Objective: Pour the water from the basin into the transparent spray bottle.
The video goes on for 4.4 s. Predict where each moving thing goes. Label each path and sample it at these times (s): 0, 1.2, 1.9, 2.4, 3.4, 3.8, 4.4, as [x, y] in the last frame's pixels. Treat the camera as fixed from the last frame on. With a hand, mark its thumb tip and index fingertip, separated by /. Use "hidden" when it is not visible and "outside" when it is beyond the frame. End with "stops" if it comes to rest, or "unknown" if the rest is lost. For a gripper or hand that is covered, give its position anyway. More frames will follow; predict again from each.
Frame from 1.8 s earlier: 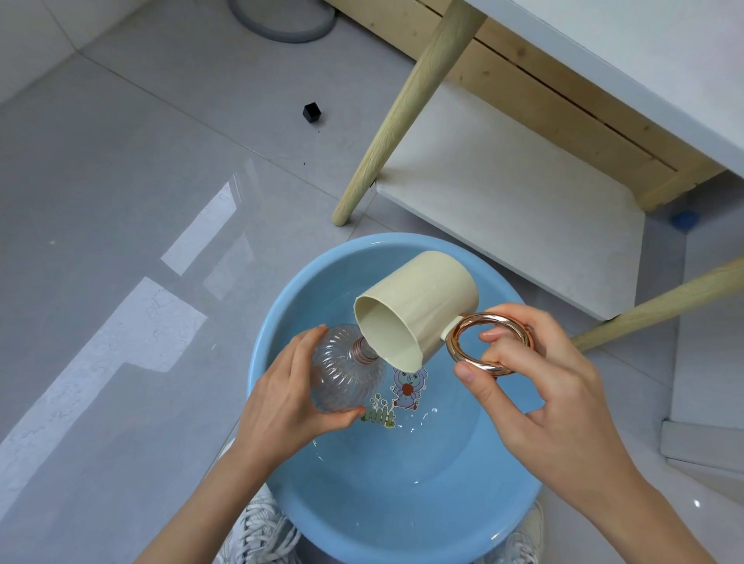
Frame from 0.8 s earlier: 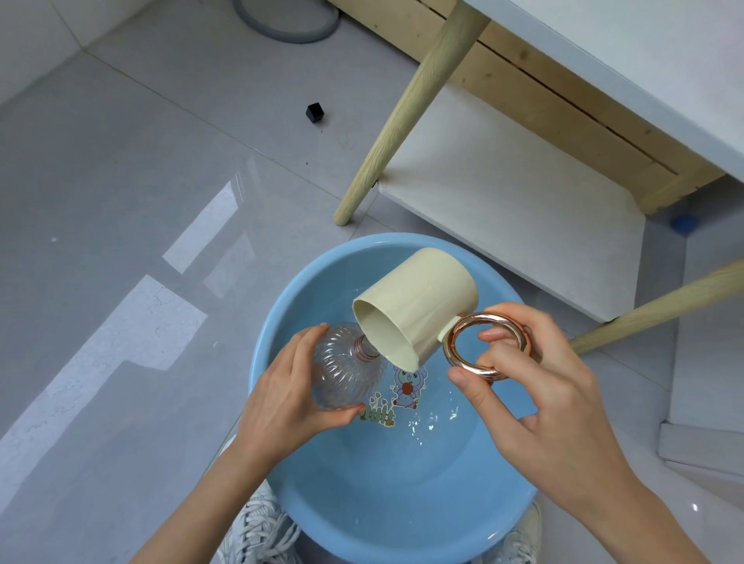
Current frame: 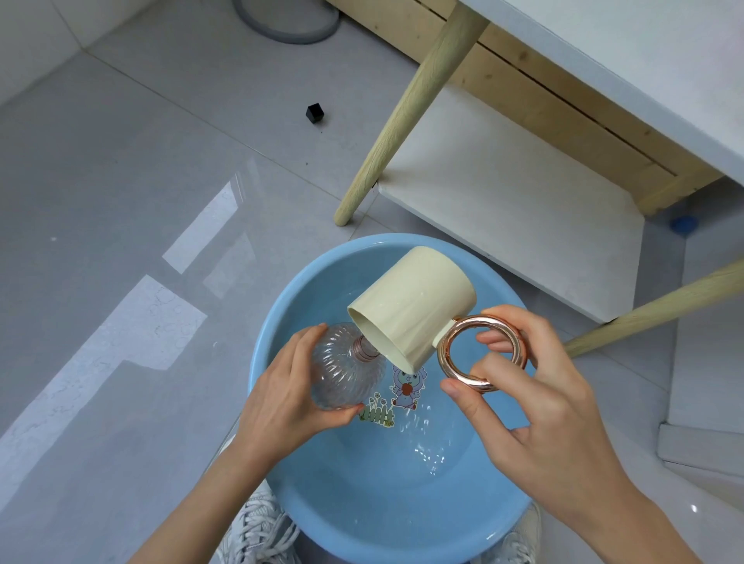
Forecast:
cream mug with rose-gold ring handle: [413, 307] [415, 304] [446, 333] [413, 319] [457, 313] [446, 312] [409, 329]
right hand: [453, 373]/[475, 392] [457, 379]/[461, 382] [442, 359]/[455, 366] [405, 343]/[416, 344] [543, 346]/[535, 389] [548, 351]/[535, 399] [467, 359]/[469, 390]

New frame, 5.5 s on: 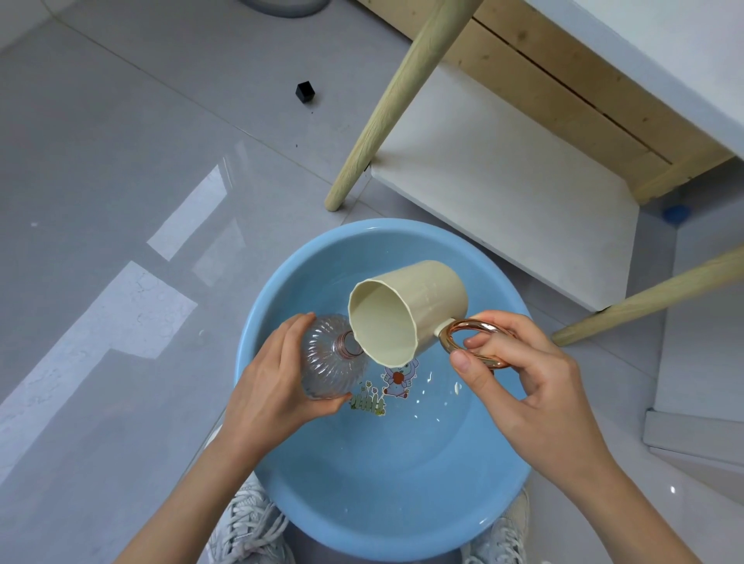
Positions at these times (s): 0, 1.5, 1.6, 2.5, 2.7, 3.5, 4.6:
right hand: [464, 349]/[461, 368] [451, 359]/[472, 377] [450, 358]/[473, 380] [446, 362]/[476, 393] [444, 362]/[476, 391] [440, 367]/[473, 395] [433, 380]/[448, 394]

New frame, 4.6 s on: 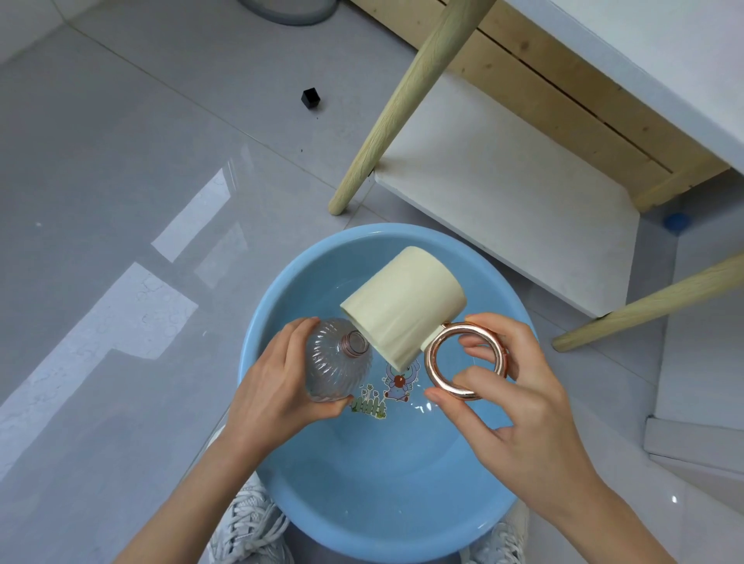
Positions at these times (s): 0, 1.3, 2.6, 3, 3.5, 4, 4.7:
cream mug with rose-gold ring handle: [403, 307] [406, 322] [406, 324] [404, 323] [406, 318] stops
right hand: [434, 383]/[449, 396] [403, 360]/[409, 361] [453, 351]/[466, 387] [463, 355]/[449, 370] [452, 359]/[448, 373] [446, 361]/[454, 380] [442, 365]/[459, 390]

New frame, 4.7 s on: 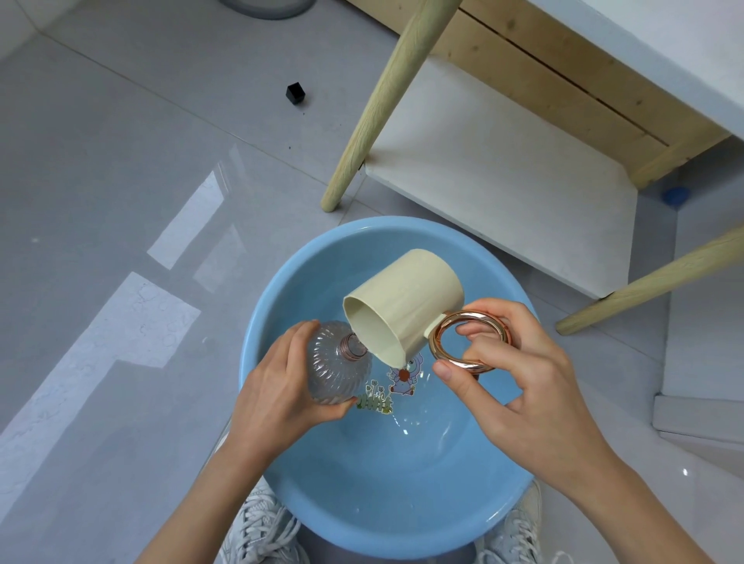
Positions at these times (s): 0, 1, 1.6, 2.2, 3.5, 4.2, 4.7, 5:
cream mug with rose-gold ring handle: [405, 307] [402, 306] [400, 305] [395, 304] [438, 314] [420, 369] [422, 339] [418, 309]
right hand: [444, 358]/[463, 382] [438, 359]/[460, 382] [433, 366]/[462, 388] [432, 374]/[455, 384] [433, 347]/[442, 349] [422, 405]/[436, 422] [467, 346]/[478, 387] [508, 330]/[503, 370]

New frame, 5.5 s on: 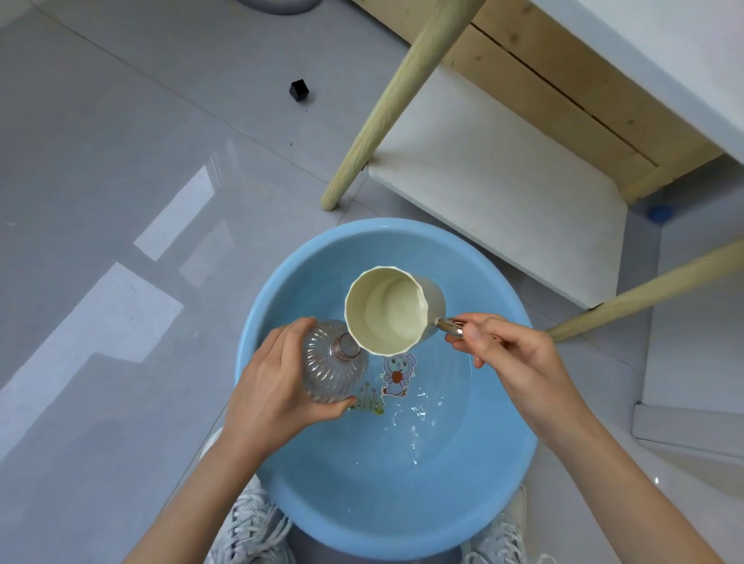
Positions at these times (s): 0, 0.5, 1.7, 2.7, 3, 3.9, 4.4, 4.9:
cream mug with rose-gold ring handle: [394, 310] [396, 311] [396, 305] [394, 303] [392, 303] [398, 299] [437, 333] [427, 316]
left hand: [355, 401]/[317, 324] [352, 406]/[317, 324] [350, 408]/[318, 326] [352, 407]/[318, 325] [350, 407]/[317, 326] [348, 408]/[317, 326] [352, 395]/[313, 321] [342, 412]/[325, 328]
right hand: [473, 331]/[460, 358] [459, 335]/[451, 351] [438, 355]/[459, 376] [432, 363]/[461, 380] [427, 365]/[458, 382] [432, 365]/[453, 378] [449, 350]/[456, 357] [431, 363]/[443, 361]

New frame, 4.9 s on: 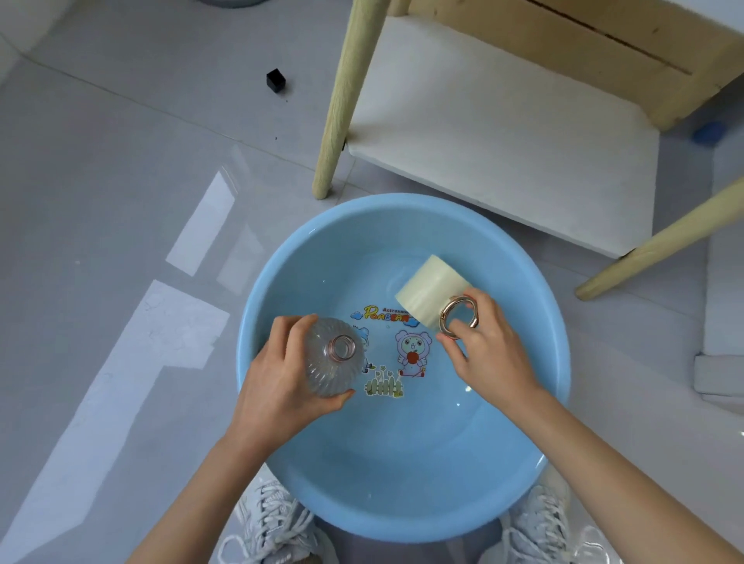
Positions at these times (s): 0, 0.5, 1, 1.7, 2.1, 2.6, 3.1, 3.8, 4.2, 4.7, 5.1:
cream mug with rose-gold ring handle: [434, 292] [432, 366] [429, 334] [380, 307] [370, 299] [371, 295] [369, 293] [367, 291] stops
right hand: [443, 340]/[456, 336] [437, 392]/[450, 403] [490, 343]/[501, 383] [443, 320]/[439, 347] [424, 320]/[426, 336] [413, 326]/[426, 333] [410, 333]/[432, 349] [406, 335]/[438, 354] [402, 339]/[437, 359] [399, 343]/[433, 359] [398, 350]/[433, 362]

